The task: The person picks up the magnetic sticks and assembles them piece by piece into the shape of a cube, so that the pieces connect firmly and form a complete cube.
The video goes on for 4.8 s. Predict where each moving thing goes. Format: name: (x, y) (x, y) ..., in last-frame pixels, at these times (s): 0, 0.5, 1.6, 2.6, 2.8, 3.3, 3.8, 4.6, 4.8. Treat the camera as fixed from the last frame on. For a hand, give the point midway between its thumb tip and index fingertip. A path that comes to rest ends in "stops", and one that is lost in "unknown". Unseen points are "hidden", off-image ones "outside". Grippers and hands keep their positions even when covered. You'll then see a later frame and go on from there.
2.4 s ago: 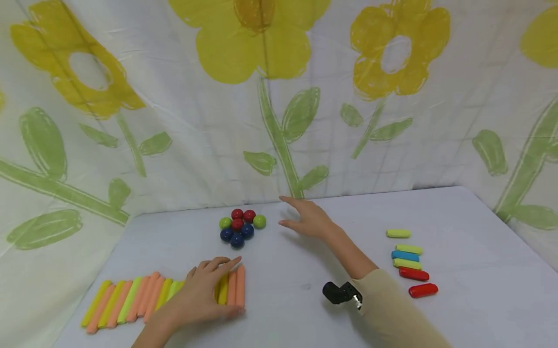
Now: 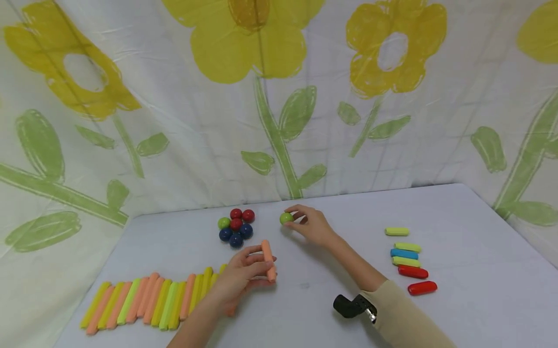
green magnetic ball: (286, 218) (316, 213) (336, 221) (337, 227) (338, 227) (337, 227) (337, 228) (334, 227) (332, 229)
peach magnetic stick: (269, 261) (295, 240) (314, 226) (315, 230) (314, 230) (314, 230) (314, 230) (310, 229) (308, 232)
dark blue magnetic ball: (236, 240) (236, 240) (236, 240) (236, 240) (236, 240) (236, 240) (238, 242) (276, 237) (281, 238)
left hand: (265, 253) (291, 242) (312, 227) (288, 217) (261, 211) (231, 232) (237, 239) (275, 235) (279, 236)
right hand: (282, 219) (313, 214) (335, 221) (334, 227) (335, 227) (335, 226) (336, 227) (333, 227) (331, 229)

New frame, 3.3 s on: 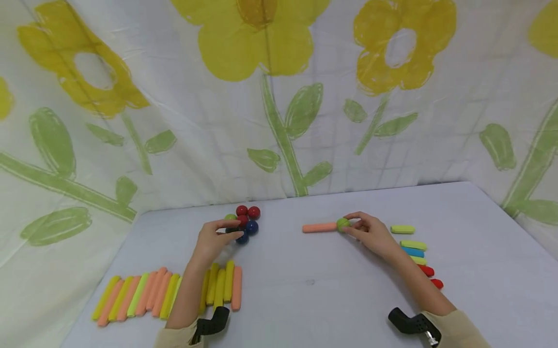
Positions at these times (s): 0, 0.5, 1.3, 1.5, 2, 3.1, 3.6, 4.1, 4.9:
dark blue magnetic ball: (242, 238) (244, 238) (282, 234) (286, 235) (289, 231) stops
peach magnetic stick: (237, 288) (237, 288) (237, 288) (237, 288) (237, 288) (237, 288) (237, 288) (237, 293) (231, 264)
left hand: (237, 228) (243, 236) (280, 232) (284, 233) (284, 232) (263, 235) (241, 272) (237, 287) (231, 254)

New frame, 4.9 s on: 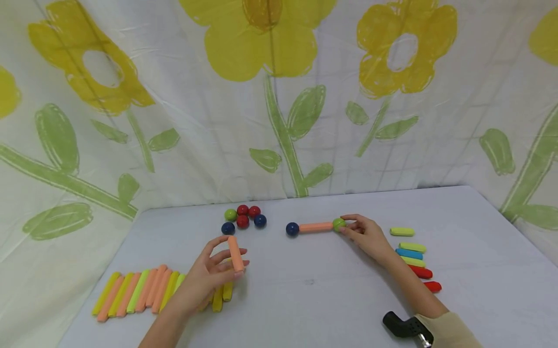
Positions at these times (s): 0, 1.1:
right hand: (337, 224) (263, 210)

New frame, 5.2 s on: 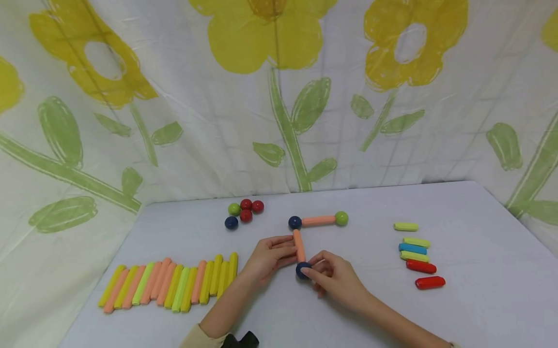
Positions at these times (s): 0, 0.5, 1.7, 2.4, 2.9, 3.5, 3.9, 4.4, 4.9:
yellow magnetic stick: (232, 269) (232, 269) (232, 269) (230, 272) (231, 266) (233, 252) (233, 256) (233, 258) (239, 258)
red magnetic ball: (258, 206) (258, 206) (258, 206) (258, 206) (258, 206) (258, 207) (260, 201) (259, 203) (277, 212)
left hand: (291, 243) (290, 243) (228, 258) (233, 270) (233, 261) (234, 249) (233, 247) (234, 247) (239, 246)
right hand: (301, 268) (300, 267) (306, 268) (291, 219) (267, 198) (254, 197) (252, 203) (253, 203) (272, 211)

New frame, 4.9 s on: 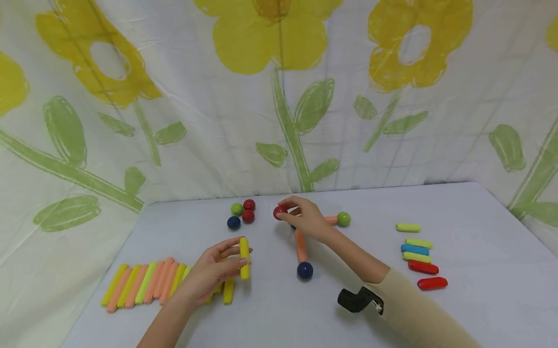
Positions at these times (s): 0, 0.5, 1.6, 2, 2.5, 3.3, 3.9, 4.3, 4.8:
yellow magnetic stick: (245, 258) (273, 246) (319, 254) (324, 256) (324, 260) (323, 268) (324, 273) stops
red magnetic ball: (280, 213) (322, 231) (360, 244) (361, 244) (354, 251) (351, 265) (352, 274) stops
left hand: (242, 246) (272, 240) (319, 254) (321, 258) (321, 261) (301, 260) (292, 269) stops
right hand: (275, 212) (318, 229) (357, 241) (357, 241) (351, 247) (348, 263) (349, 275) (348, 274) (343, 222)

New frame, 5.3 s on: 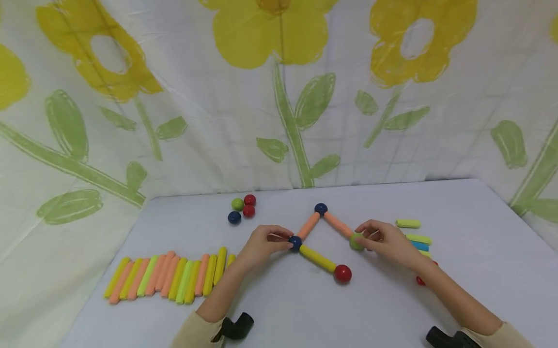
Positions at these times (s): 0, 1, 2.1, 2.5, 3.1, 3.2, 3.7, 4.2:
green magnetic ball: (357, 241) (359, 259) stops
peach magnetic stick: (338, 225) (351, 234) stops
dark blue magnetic ball: (321, 209) (343, 213) stops
peach magnetic stick: (309, 225) (319, 215) stops
dark blue magnetic ball: (295, 244) (297, 215) stops
yellow magnetic stick: (317, 258) (297, 236) stops
red magnetic ball: (343, 274) (298, 260) stops
yellow magnetic stick: (231, 261) (231, 261) (231, 261) (227, 278) (245, 284) (245, 284) (252, 277) (303, 239)
left hand: (289, 241) (293, 215) (233, 254) (233, 273) (250, 276) (250, 278) (256, 269) (300, 236)
right hand: (352, 239) (352, 257) (356, 253) stops

